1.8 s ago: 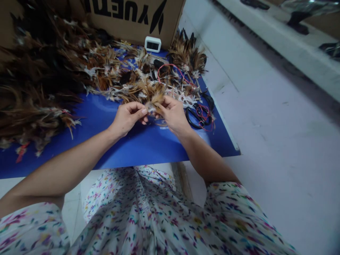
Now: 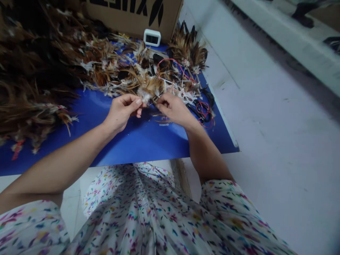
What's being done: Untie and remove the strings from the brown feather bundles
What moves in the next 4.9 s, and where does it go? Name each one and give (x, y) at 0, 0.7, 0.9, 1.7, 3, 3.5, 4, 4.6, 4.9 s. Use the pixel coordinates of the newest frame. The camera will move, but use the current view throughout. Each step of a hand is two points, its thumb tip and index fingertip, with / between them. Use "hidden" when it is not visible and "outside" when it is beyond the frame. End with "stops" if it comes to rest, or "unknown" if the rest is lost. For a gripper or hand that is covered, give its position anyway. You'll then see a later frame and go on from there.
small brown feather: (157, 105) (160, 104) (159, 106) (157, 95) hidden hidden hidden hidden hidden
left hand: (146, 99)/(141, 105) (148, 99)/(141, 105) (149, 102)/(143, 106) (150, 103)/(144, 108) (149, 106)/(145, 110) (151, 108)/(146, 112) (150, 105)/(145, 110) (148, 101)/(142, 107) (148, 101)/(143, 107)
right hand: (157, 106)/(156, 108) (163, 90)/(164, 96) (166, 85)/(166, 93) (161, 91)/(162, 90) (148, 102)/(149, 101) (147, 103)/(150, 105) (158, 105)/(160, 103) (173, 121)/(172, 120) (174, 121)/(172, 124)

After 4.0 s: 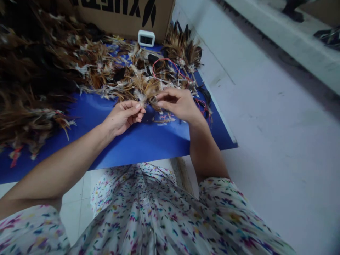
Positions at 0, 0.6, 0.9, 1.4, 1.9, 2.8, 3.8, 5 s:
small golden-brown feather bunch: (146, 93) (143, 90) (143, 90) (143, 90) (145, 91) (157, 107) (157, 113) (147, 93)
thin reddish-brown feather: (161, 121) (162, 121) (161, 122) (157, 113) (156, 103) hidden hidden hidden
left hand: (146, 106)/(142, 111) (144, 102)/(139, 108) (145, 101)/(140, 108) (144, 101)/(139, 108) (145, 103)/(139, 108) (152, 117)/(147, 120) (152, 122)/(145, 127) (147, 108)/(139, 110)
right hand: (155, 105)/(156, 103) (171, 120)/(170, 119) (172, 120)/(170, 124) (164, 114)/(164, 115) (160, 99)/(162, 100) (157, 99)/(155, 97) (154, 118)/(152, 115) (152, 104)/(154, 101)

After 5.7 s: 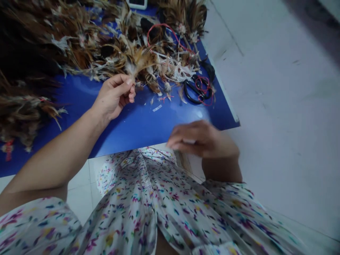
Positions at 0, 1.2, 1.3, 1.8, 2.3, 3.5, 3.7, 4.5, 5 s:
small golden-brown feather bunch: (136, 64) (136, 65) (135, 64) (128, 56) (136, 63) (140, 67) (139, 69) (140, 73) (139, 72)
slender brown feather with white fluff: (157, 149) (159, 151) (162, 140) (143, 56) hidden hidden hidden hidden hidden
left hand: (135, 80)/(130, 84) (137, 81)/(130, 85) (137, 80)/(130, 85) (132, 76)/(124, 84) (135, 81)/(128, 87) (138, 84)/(132, 90) stops
right hand: (169, 145)/(165, 147) (165, 157)/(166, 159) (172, 148)/(169, 142) (143, 60)/(150, 62) (130, 66)/(138, 74) (128, 68)/(137, 75) (128, 70)/(138, 77) (130, 78)/(141, 79) (129, 76)/(138, 78)

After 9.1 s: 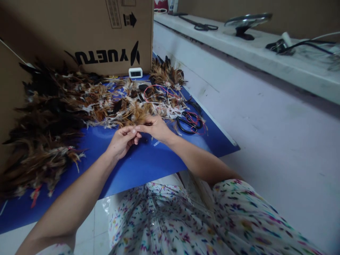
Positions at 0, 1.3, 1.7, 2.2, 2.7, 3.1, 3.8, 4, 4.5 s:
small golden-brown feather bunch: (139, 119) (141, 123) (138, 122) (131, 116) (125, 109) (123, 109) (122, 109) stops
left hand: (139, 131)/(138, 134) (140, 129)/(138, 136) (137, 127)/(135, 135) (131, 123)/(129, 130) (125, 118)/(122, 124) (123, 116)/(121, 122) stops
right hand: (134, 128)/(141, 132) (135, 129)/(139, 133) (135, 132)/(141, 132) (133, 138)/(135, 135) (131, 144)/(137, 147) (131, 153)/(134, 154) (140, 128)/(146, 131) (141, 128)/(143, 131) (143, 125)/(146, 127)

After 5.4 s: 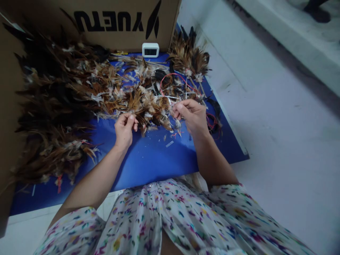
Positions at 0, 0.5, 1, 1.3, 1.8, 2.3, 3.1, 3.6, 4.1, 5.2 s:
thin wispy feather: (174, 106) (192, 92) (203, 87) (214, 81) hidden hidden hidden hidden hidden hidden
brown feather tuft with white base: hidden hidden hidden hidden (163, 110) (164, 112) (182, 96) (158, 127) (95, 157) (95, 157)
right hand: (176, 104)/(175, 108) (203, 90)/(195, 95) (214, 88)/(206, 89) (218, 89)/(209, 88) (185, 100)/(183, 102) (166, 117)/(166, 116) (180, 103)/(181, 106) (153, 136)/(162, 139) (132, 135)/(131, 132) (177, 100)/(180, 103)

